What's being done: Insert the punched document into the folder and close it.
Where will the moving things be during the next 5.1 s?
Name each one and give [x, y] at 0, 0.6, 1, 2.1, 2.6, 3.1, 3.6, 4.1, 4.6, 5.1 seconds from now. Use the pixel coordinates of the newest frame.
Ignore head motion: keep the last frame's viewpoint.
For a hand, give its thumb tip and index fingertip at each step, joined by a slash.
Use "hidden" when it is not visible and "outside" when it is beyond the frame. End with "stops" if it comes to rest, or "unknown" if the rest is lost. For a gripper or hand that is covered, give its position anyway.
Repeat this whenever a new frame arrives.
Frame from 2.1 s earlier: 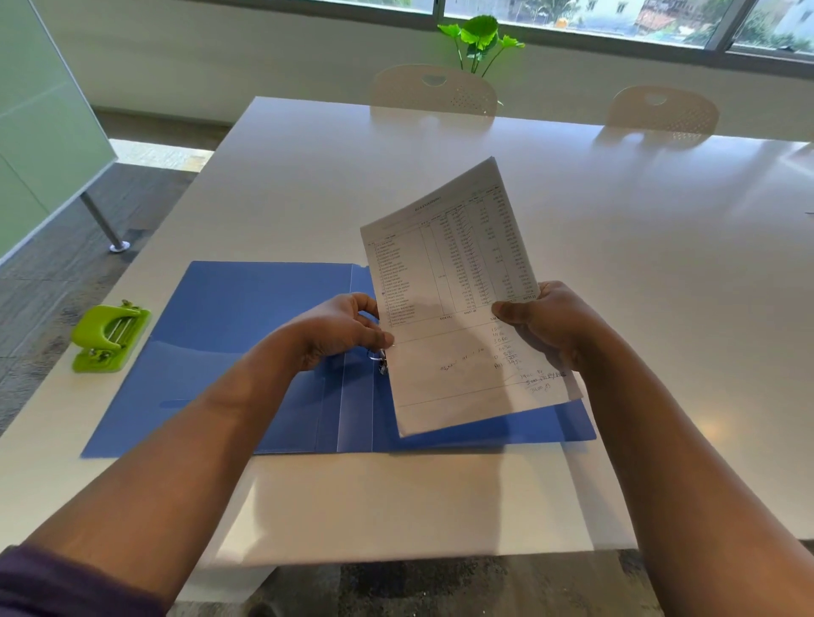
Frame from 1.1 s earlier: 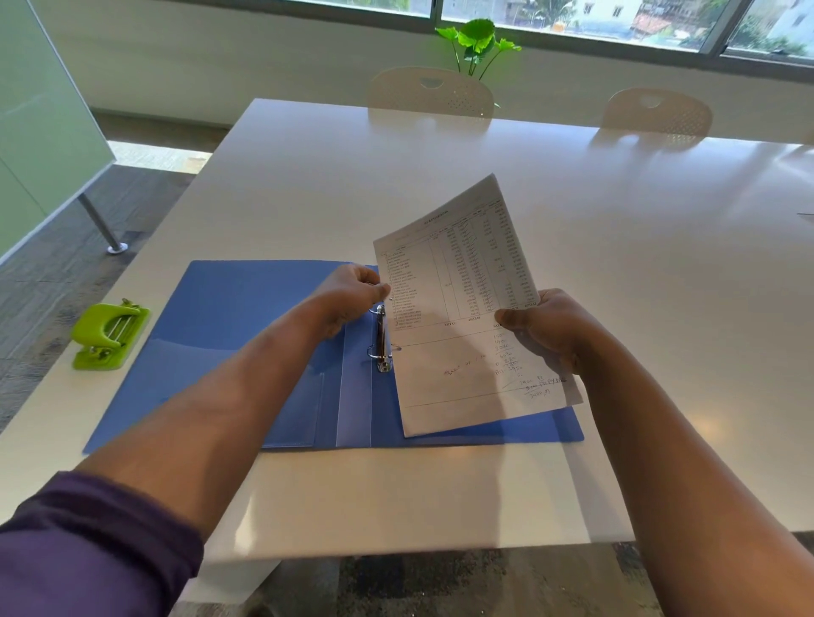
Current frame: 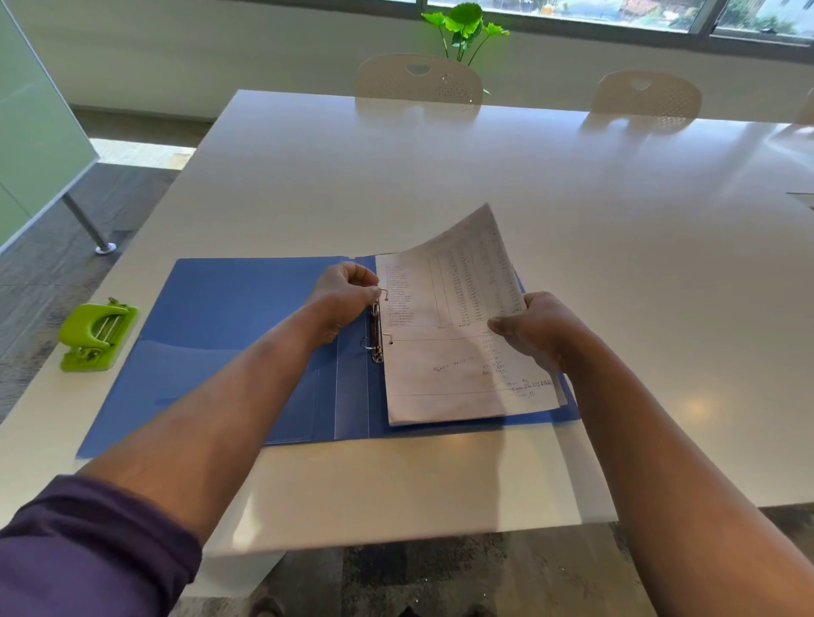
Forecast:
blue ring binder folder: [351, 347] [351, 347] [351, 347] [368, 311] [372, 312] [372, 311] [374, 310] [367, 313] stops
punched paper document: [458, 328] [455, 332] [455, 332] [457, 298] [459, 299] [454, 290] [448, 284] stops
left hand: [379, 291]/[377, 283] [369, 347]/[371, 315] [380, 346]/[377, 340] [381, 312]/[372, 323] [398, 322]/[398, 291] [411, 318]/[404, 288] stops
right hand: [489, 327]/[495, 314] [443, 334]/[449, 295] [395, 330]/[398, 330] [409, 312]/[406, 316] [407, 313]/[408, 317] [458, 310]/[482, 291] [494, 309]/[541, 301] [538, 303]/[546, 296] [543, 299]/[542, 301] [524, 292]/[530, 298]

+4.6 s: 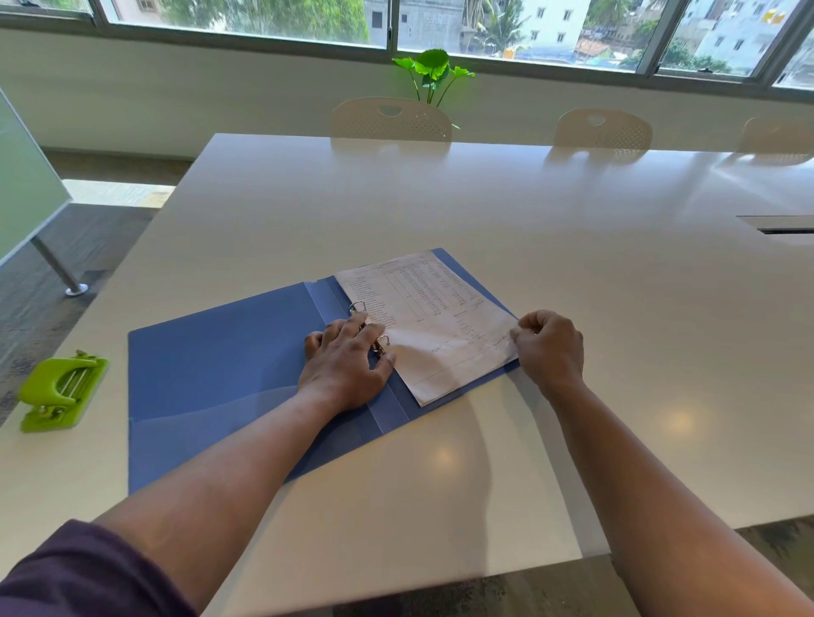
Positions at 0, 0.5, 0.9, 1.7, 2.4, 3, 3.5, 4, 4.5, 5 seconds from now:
punched paper document: [426, 322] [427, 320] [418, 317] [380, 333] [389, 331] [392, 328] [378, 332] [377, 334] [383, 333] [384, 333]
left hand: [393, 351]/[382, 324] [393, 350]/[382, 324] [387, 337]/[372, 315] [292, 323]/[299, 321] [295, 328]/[301, 326] [290, 326]/[293, 324] [281, 322]/[288, 312] [291, 330]/[300, 324] [290, 329]/[291, 324] [291, 330]/[293, 325]
right hand: [518, 330]/[517, 332] [500, 324]/[505, 330] [457, 284]/[451, 307] [404, 313]/[402, 331] [483, 346]/[514, 340] [472, 275]/[459, 291] [353, 366]/[346, 375] [363, 347]/[362, 360] [485, 343]/[514, 334] [493, 332]/[509, 328]

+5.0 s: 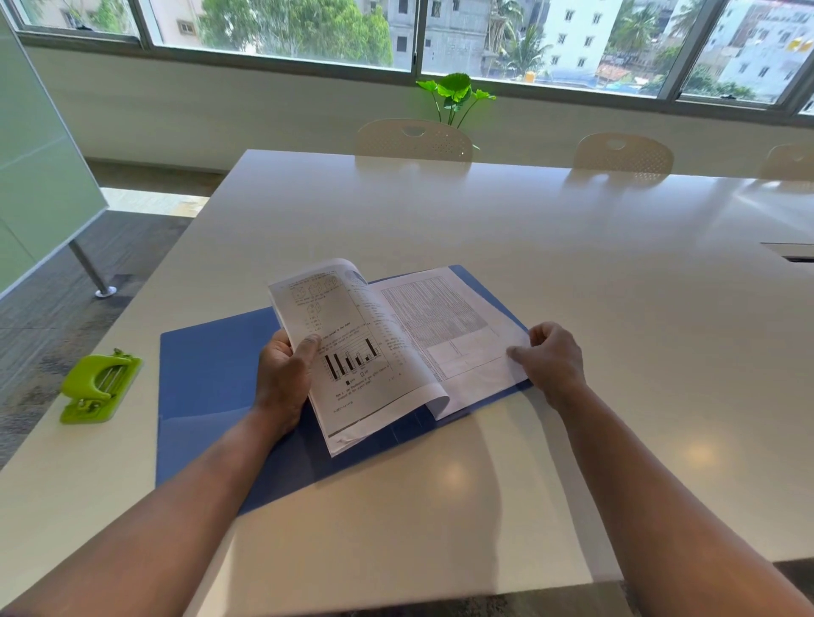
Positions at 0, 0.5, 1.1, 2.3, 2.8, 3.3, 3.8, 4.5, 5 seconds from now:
left hand: [314, 338]/[316, 333] [316, 341]/[291, 318] [305, 327]/[320, 329] [304, 334]/[309, 330] [304, 335]/[304, 336] [301, 332]/[316, 335] [319, 339]/[325, 347] [324, 332]/[322, 340] [321, 348]/[315, 355]
right hand: [509, 348]/[526, 345] [444, 306]/[458, 310] [348, 395]/[355, 385] [499, 350]/[524, 347] [504, 303]/[494, 300] [365, 363]/[356, 354] [357, 381]/[362, 353] [374, 393]/[363, 364] [391, 377]/[384, 351]

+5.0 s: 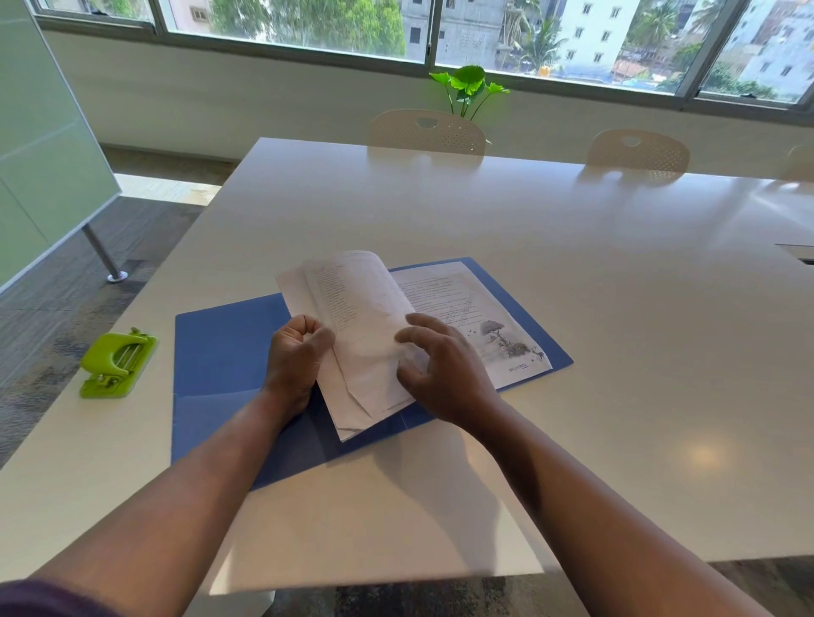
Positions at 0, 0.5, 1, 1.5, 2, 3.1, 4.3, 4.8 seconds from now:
punched paper document: [415, 333] [414, 333] [413, 334] [412, 334] [413, 332] [354, 336] [436, 306] [459, 303]
left hand: [332, 333]/[326, 340] [327, 322]/[303, 314] [327, 328]/[332, 320] [325, 335]/[337, 324] [324, 337]/[339, 324] [323, 325]/[330, 314] [314, 304]/[267, 297] [409, 379]/[388, 330]
right hand: [401, 363]/[395, 338] [384, 385]/[381, 354] [364, 405]/[362, 373] [492, 348]/[528, 339] [489, 332]/[499, 319] [364, 412]/[361, 369] [478, 308]/[458, 310] [500, 325]/[494, 316]

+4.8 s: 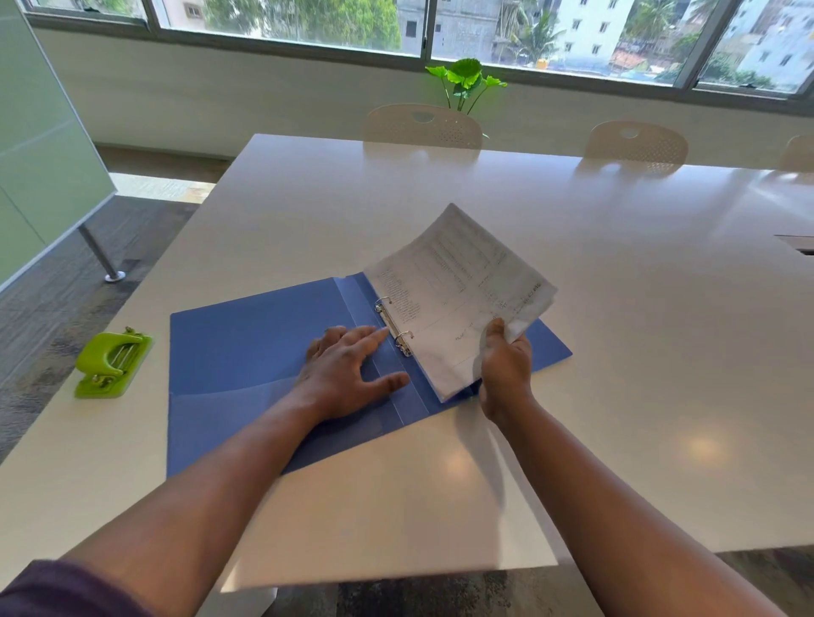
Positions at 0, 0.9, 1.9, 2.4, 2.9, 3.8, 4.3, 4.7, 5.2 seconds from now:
blue ring binder folder: [375, 346] [375, 344] [369, 341] [369, 333] [369, 333] [369, 333] [364, 332] [367, 329] [371, 310]
punched paper document: [455, 298] [461, 328] [464, 330] [460, 323] stops
left hand: [406, 375]/[385, 326] [408, 366]/[387, 342] [404, 351]/[389, 319] [397, 339]/[389, 314] [394, 330]/[387, 306] [327, 317]/[319, 313] [271, 309]/[200, 307] [211, 280]/[190, 278] [248, 180]/[265, 174]
right hand: [496, 319]/[491, 310] [538, 340]/[532, 343] [514, 341]/[525, 338] [510, 338]/[518, 345] [482, 333]/[502, 312] [387, 349]/[389, 315] [380, 351]/[390, 311] [381, 349]/[392, 310] [384, 342]/[396, 308]

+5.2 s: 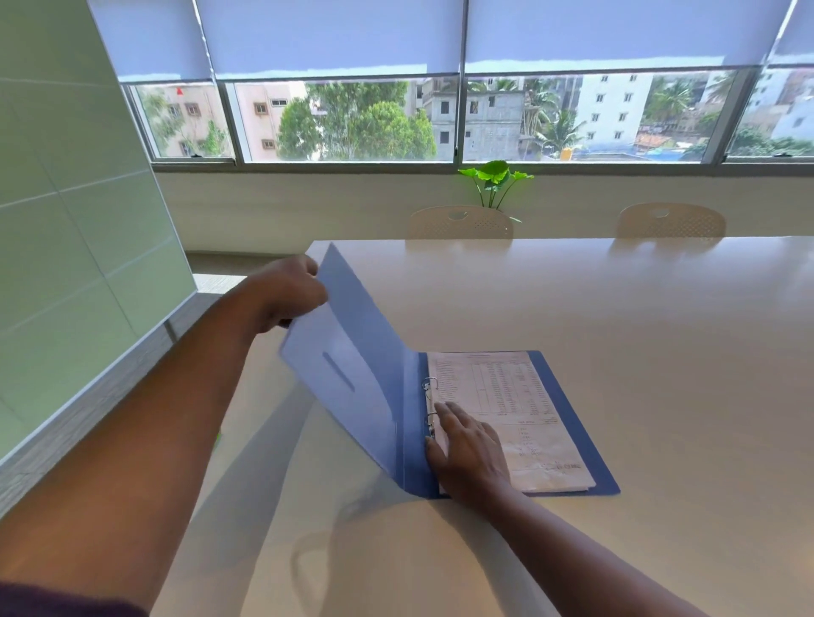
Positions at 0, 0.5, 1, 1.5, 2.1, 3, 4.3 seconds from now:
blue ring binder folder: [416, 405] [457, 386] [505, 405] [501, 416] [460, 397] [414, 393] [418, 390]
left hand: [314, 296]/[327, 290] [450, 329]/[450, 323] [457, 402]/[435, 369] [462, 409]/[439, 395] [415, 389]/[404, 379] [381, 379]/[360, 351] [398, 381]/[390, 355]
right hand: [428, 432]/[439, 397] [523, 323]/[501, 336] [567, 377]/[568, 390] [538, 431]/[574, 422] [506, 406]/[536, 388] [461, 402]/[485, 396] [441, 386]/[457, 361]

